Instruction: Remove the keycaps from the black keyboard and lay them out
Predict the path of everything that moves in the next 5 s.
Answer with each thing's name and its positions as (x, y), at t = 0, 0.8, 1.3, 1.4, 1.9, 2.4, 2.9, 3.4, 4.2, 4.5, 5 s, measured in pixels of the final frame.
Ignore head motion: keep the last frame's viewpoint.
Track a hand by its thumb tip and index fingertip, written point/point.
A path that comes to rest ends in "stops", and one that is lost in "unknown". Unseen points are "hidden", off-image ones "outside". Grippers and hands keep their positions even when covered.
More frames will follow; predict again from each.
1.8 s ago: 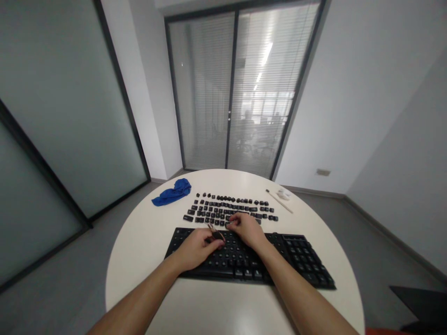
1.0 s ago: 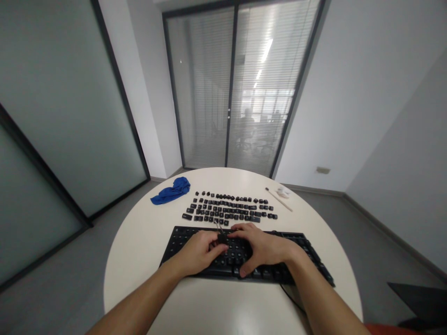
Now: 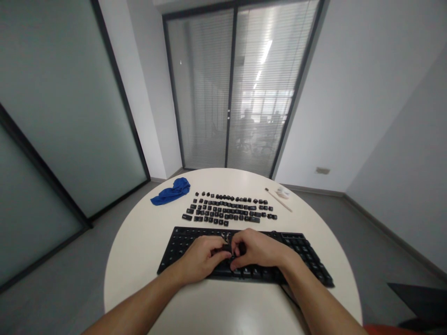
wire keycap puller: (226, 245) (220, 234) (219, 233) (218, 233) (215, 230) (215, 236) (217, 238) (217, 238) (225, 238) (229, 240) (235, 249)
small black keycap: hidden (228, 245) (228, 241) (229, 240) (228, 235) (232, 220) stops
left hand: (231, 252)/(233, 257) (226, 239)/(229, 246) (225, 237)/(228, 240) (225, 237)/(228, 240) (224, 234)/(230, 236) (225, 241)/(230, 243) (226, 245)/(230, 246) (226, 244)/(229, 247) (230, 244)/(227, 254) (233, 246)/(232, 254) (239, 255)/(237, 263)
right hand: (233, 271)/(235, 259) (229, 256)/(229, 250) (226, 248)/(226, 243) (226, 246)/(225, 240) (227, 240)/(224, 236) (232, 223)/(231, 218) (232, 224)/(229, 222) (231, 222)/(230, 220) (245, 276)/(231, 237) stops

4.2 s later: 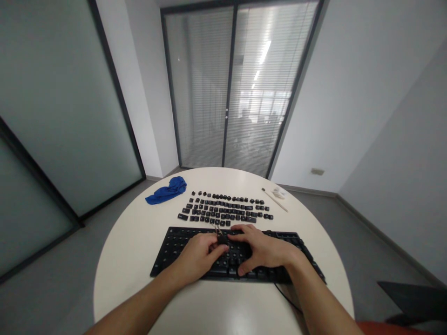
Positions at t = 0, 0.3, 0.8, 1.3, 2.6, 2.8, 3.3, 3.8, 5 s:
wire keycap puller: (221, 238) (225, 241) (232, 249) (229, 247) (220, 233) (219, 233) (216, 231) (217, 235) (217, 237)
small black keycap: hidden hidden hidden hidden (232, 243) (232, 240) (232, 233) (239, 219) (234, 224)
left hand: (226, 245)/(223, 255) (229, 247)/(229, 255) (235, 257)/(233, 264) (235, 253)/(235, 262) (227, 238)/(232, 240) (227, 237)/(231, 238) (225, 234)/(229, 235) (226, 237)/(232, 240) (228, 241)/(232, 243)
right hand: (241, 277)/(228, 237) (242, 278)/(228, 238) (243, 279)/(229, 239) (237, 273)/(234, 256) (231, 250)/(229, 244) (230, 244)/(228, 237) (230, 238)/(225, 233) (239, 220)/(235, 217) (238, 223)/(237, 222)

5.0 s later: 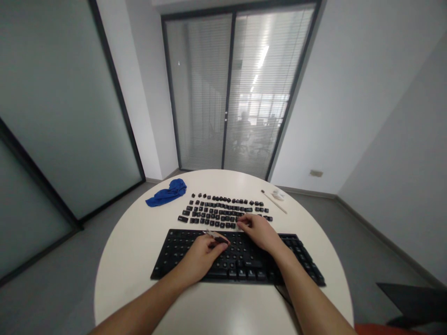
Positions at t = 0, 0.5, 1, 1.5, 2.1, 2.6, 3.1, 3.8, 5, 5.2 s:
black keyboard: (237, 256) (232, 259) (228, 257) stops
wire keycap puller: (217, 238) (215, 238) (219, 240) (225, 241) (229, 249) (226, 247) (216, 232) (215, 235) stops
small black keycap: hidden hidden hidden hidden hidden hidden (227, 247) (229, 243) (240, 225) (238, 226)
left hand: (228, 242)/(232, 245) (225, 241)/(225, 246) (224, 246)/(224, 253) (228, 251)/(229, 259) (230, 255)/(230, 262) (231, 253)/(231, 263) (224, 237)/(228, 242) (225, 238)/(227, 243) stops
right hand: (238, 225)/(237, 224) (249, 286)/(231, 243) (244, 286)/(228, 239) (243, 285)/(226, 241) (237, 278)/(225, 241) (227, 273)/(231, 263) (226, 256)/(223, 249) (227, 246)/(223, 241) (242, 228)/(241, 225) (239, 228)/(238, 224)

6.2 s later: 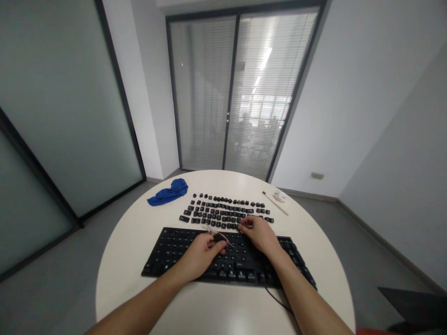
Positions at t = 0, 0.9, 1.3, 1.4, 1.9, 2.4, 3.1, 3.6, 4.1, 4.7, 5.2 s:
wire keycap puller: (219, 237) (227, 234) (232, 241) (234, 244) (241, 248) (245, 247) (248, 250) (243, 248) (245, 248) stops
left hand: (227, 241)/(230, 244) (227, 237)/(227, 236) (230, 244)/(233, 237) (231, 243)/(234, 239) (241, 247)/(244, 246) (249, 245)/(251, 245) (256, 262)/(255, 258) (245, 247)/(249, 248) (249, 249)/(251, 250) stops
right hand: (240, 226)/(241, 224) (241, 229)/(239, 227) (242, 244)/(240, 243) (245, 250)/(242, 249) (250, 255)/(246, 253) (252, 259)/(247, 257) (250, 263)/(252, 262) (253, 273)/(246, 263) (251, 261)/(248, 261) (250, 263)/(249, 262) (251, 267)/(248, 264)

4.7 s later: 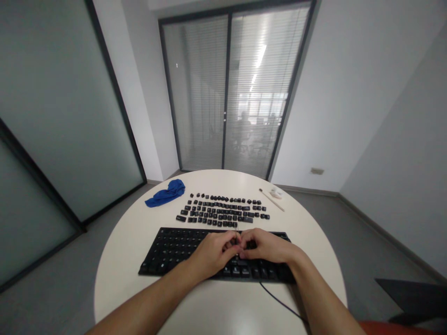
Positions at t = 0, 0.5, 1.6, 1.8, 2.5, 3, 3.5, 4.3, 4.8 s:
wire keycap puller: (237, 244) (237, 242) (239, 244) (248, 261) (238, 248) (228, 241) (223, 232) (219, 229) (217, 231)
long black keycap: hidden hidden hidden hidden hidden (239, 252) (234, 240) (246, 223) (243, 223)
left hand: (241, 247)/(243, 248) (240, 246)/(243, 247) (244, 255)/(243, 255) (248, 270)/(245, 270) (238, 250)/(241, 252) (232, 235)/(233, 237) (222, 223)/(225, 225) stops
right hand: (240, 258)/(240, 257) (240, 261)/(238, 259) (242, 263)/(241, 259) (242, 262)/(241, 259) (242, 271)/(237, 260) (239, 264)/(236, 255) (236, 245)/(233, 242) (250, 227)/(246, 220) (247, 227)/(242, 220)

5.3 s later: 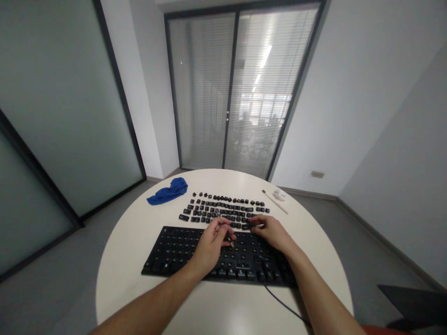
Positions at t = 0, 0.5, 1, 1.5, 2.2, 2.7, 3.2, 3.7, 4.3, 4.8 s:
black keyboard: (227, 254) (227, 254) (227, 254) (227, 254) (230, 255) (250, 259) (260, 266) (260, 266) (269, 268) (277, 269)
wire keycap puller: (226, 233) (227, 233) (226, 232) (226, 232) (221, 227) (205, 219) (210, 226) (217, 229) (196, 232) (194, 249)
left hand: (230, 223)/(231, 226) (229, 223)/(230, 225) (229, 222)/(230, 224) (230, 222)/(231, 225) (223, 217)/(230, 217) (209, 210)/(209, 204) (217, 215)/(213, 218) (223, 227)/(215, 221) (202, 231)/(206, 224) (198, 259)/(202, 250)
right hand: (254, 230)/(249, 221) (252, 228)/(248, 226) (251, 228)/(248, 228) (251, 226)/(248, 223) (230, 278)/(220, 240) (249, 285)/(235, 243) (218, 247)/(217, 222) (216, 240)/(214, 246) (215, 298)/(206, 254) (221, 296)/(216, 255)

